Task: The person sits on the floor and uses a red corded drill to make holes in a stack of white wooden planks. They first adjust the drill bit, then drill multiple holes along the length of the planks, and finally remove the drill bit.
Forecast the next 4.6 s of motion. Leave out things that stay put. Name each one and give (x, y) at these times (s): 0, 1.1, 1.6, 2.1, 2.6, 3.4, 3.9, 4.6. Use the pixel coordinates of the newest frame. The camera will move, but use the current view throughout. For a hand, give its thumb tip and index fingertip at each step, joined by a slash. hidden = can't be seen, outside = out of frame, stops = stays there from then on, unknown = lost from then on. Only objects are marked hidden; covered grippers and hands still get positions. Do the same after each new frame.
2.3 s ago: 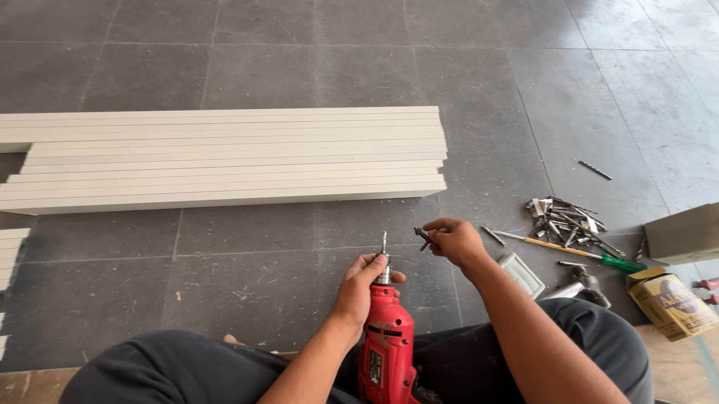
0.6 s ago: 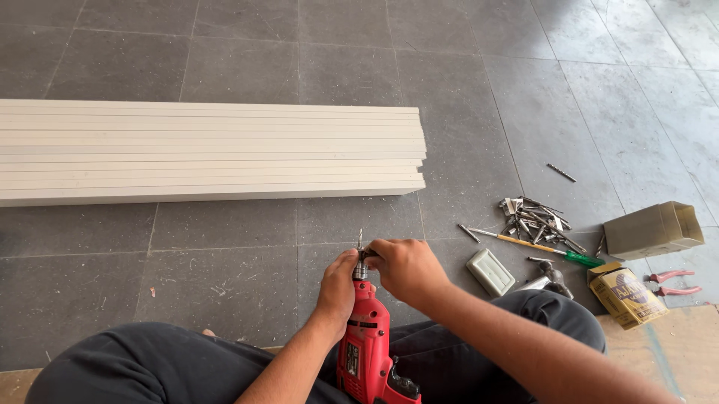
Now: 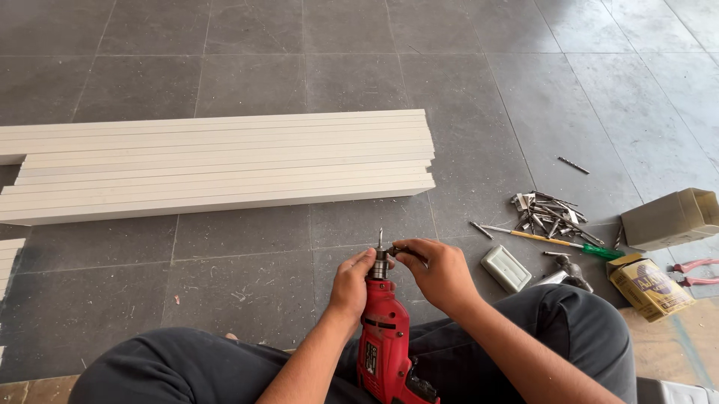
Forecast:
red corded drill: (384, 334) (380, 327) (378, 323) (382, 324) (391, 324) (389, 317) (383, 308) (383, 303)
metal chuck key: (394, 250) (379, 247) (394, 244) hidden hidden hidden (399, 257) (395, 221)
left hand: (368, 249)/(386, 260) (364, 241)/(384, 253) (362, 241)/(368, 251) (356, 241)/(379, 252) (382, 252)/(393, 262) (373, 247)/(398, 254) (368, 232)/(386, 241) (360, 224)/(382, 230)
right hand: (399, 255)/(396, 244) (384, 255)/(376, 245) (397, 246)/(392, 243) (388, 254)/(381, 250) (389, 272)/(383, 262) (375, 266)/(361, 247) (405, 249)/(402, 247) (406, 223)/(384, 223)

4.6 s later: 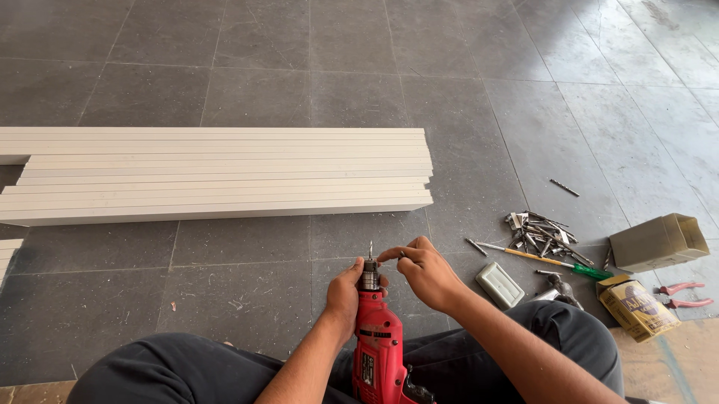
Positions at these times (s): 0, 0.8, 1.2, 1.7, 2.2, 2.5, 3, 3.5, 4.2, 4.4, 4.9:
red corded drill: (379, 342) (378, 340) (379, 338) (374, 332) (377, 325) (380, 322) (380, 317) (373, 318) (372, 313) stops
metal chuck key: (393, 257) hidden hidden (385, 254) (382, 248) hidden hidden hidden (389, 242) (374, 238) hidden
left hand: (358, 258)/(380, 264) (359, 254)/(379, 269) (358, 252)/(381, 267) (364, 248)/(366, 256) (356, 241)/(377, 254) (363, 236)/(382, 250) (360, 234)/(382, 252) (349, 233)/(383, 251) (356, 231)/(371, 242) (350, 232)/(374, 243) (346, 223)/(378, 246)
right hand: (405, 262)/(382, 258) (394, 267)/(374, 259) (386, 272)/(385, 266) (390, 245)/(383, 256) (385, 252)/(389, 247) (394, 251)/(390, 248) (382, 254)/(372, 244) (364, 250)/(365, 241) (400, 242)/(392, 245) (387, 241)/(384, 241) (374, 253)/(373, 247)

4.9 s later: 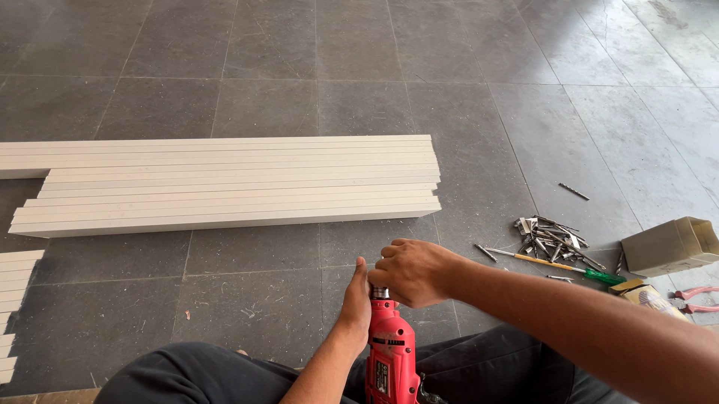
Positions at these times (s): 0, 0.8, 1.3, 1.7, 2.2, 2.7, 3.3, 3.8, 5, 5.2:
red corded drill: (391, 350) (388, 351) (388, 352) (385, 357) (385, 349) (388, 350) (387, 359) (384, 366) (366, 325) (369, 317)
metal chuck key: hidden hidden hidden hidden (403, 275) hidden hidden hidden (451, 267) (451, 267)
left hand: (358, 257)/(391, 279) (352, 258)/(388, 284) (355, 260)/(388, 285) (350, 261)/(383, 275) (367, 266)/(380, 276) (354, 258)/(389, 277) (349, 264)/(390, 283) (344, 265)/(385, 280) (339, 257)/(339, 271) (332, 255)/(334, 266)
right hand: (388, 290)/(387, 283) (383, 292)/(381, 282) (375, 285)/(379, 278) (366, 277)/(375, 272) (412, 273)/(404, 274) (385, 282)/(384, 277) (373, 293)/(376, 281) (362, 286)/(371, 279) (417, 344)/(408, 316) (427, 329)/(408, 302)

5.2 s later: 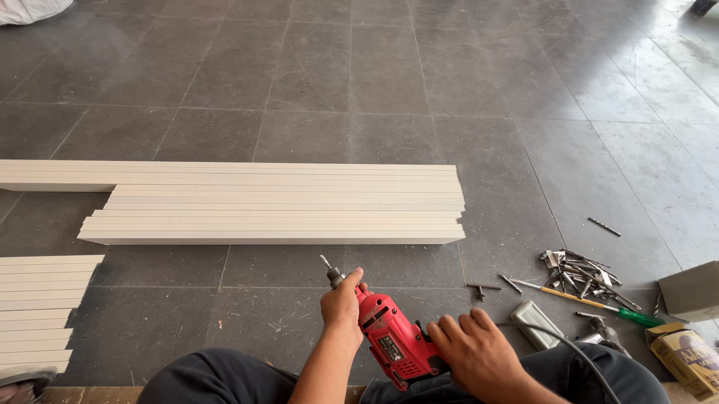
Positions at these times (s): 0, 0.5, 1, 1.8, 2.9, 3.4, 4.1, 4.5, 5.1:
red corded drill: (393, 337) (391, 338) (391, 340) (470, 230) hidden hidden (515, 240) (505, 237) (510, 229)
stack of medium-length white planks: (281, 214) (281, 214) (281, 214) (281, 214) (281, 214) (281, 214) (281, 214) (290, 207) (307, 214)
left hand: (359, 272)/(361, 284) (360, 269)/(359, 283) (361, 273)/(360, 287) (404, 258)/(379, 244) (123, 309)/(133, 268) (52, 318)/(83, 278) (316, 234)/(306, 200) (333, 213)/(319, 199) (328, 210)/(313, 199)
right hand: (452, 354)/(434, 324) (434, 367)/(413, 318) (436, 372)/(423, 336) (480, 271)/(490, 222) unknown

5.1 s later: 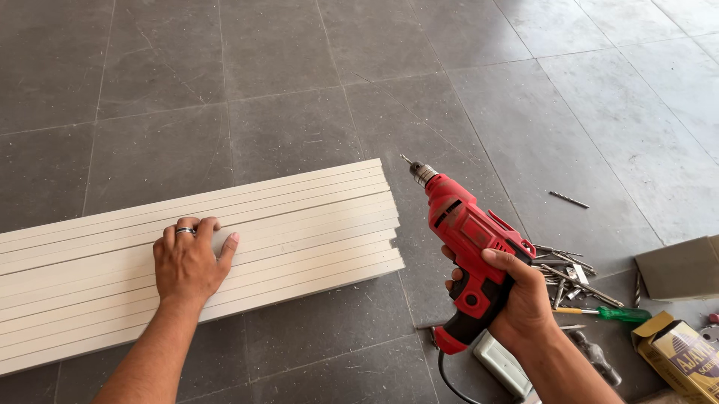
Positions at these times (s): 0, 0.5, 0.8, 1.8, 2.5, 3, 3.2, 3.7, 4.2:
red corded drill: (472, 233) (475, 232) (482, 239) (515, 362) (504, 349) (466, 355) (473, 366) (473, 356) (467, 356)
stack of medium-length white planks: (174, 286) (178, 303) (169, 337) (166, 356) (156, 363) (128, 370) (131, 368) (141, 364) (140, 367)
left hand: (236, 240)/(214, 228) (240, 262)/(219, 248) (239, 289)/(217, 271) (356, 366)/(361, 286) (359, 362)/(361, 284) (368, 359)/(371, 281) stops
right hand: (487, 252)/(465, 230) (493, 252)/(471, 230) (506, 270)/(484, 241) outside/(509, 321) (514, 389)/(498, 328) outside/(454, 324) outside/(460, 334) (517, 402)/(449, 331) (514, 375)/(437, 332)

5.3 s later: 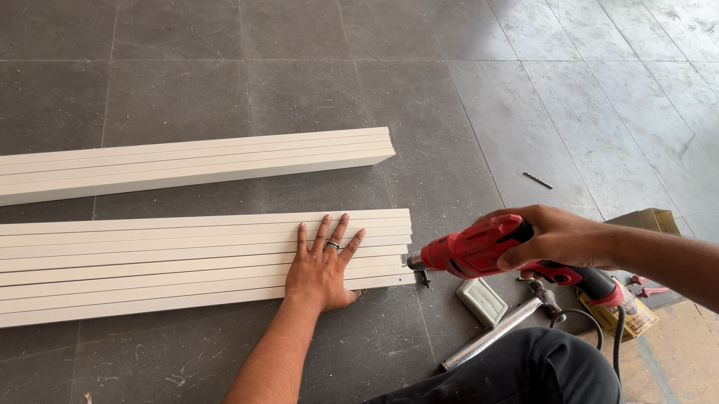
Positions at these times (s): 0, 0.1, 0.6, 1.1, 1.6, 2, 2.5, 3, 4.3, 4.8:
red corded drill: (481, 249) (479, 248) (472, 249) (471, 250) (456, 260) (442, 259) (433, 257) (453, 241) (498, 247) (486, 241)
stack of medium-length white planks: (191, 263) (191, 263) (192, 263) (192, 263) (193, 265) (192, 265) (193, 265) (195, 265) (171, 267) (176, 267)
right hand: (494, 268)/(479, 225) (490, 268)/(475, 224) (483, 268)/(468, 225) (487, 273)/(463, 227) (475, 294)/(446, 243) (478, 273)/(426, 246) (471, 277)/(425, 242) (478, 268)/(447, 220) (539, 253)/(499, 244) (506, 255)/(488, 230)

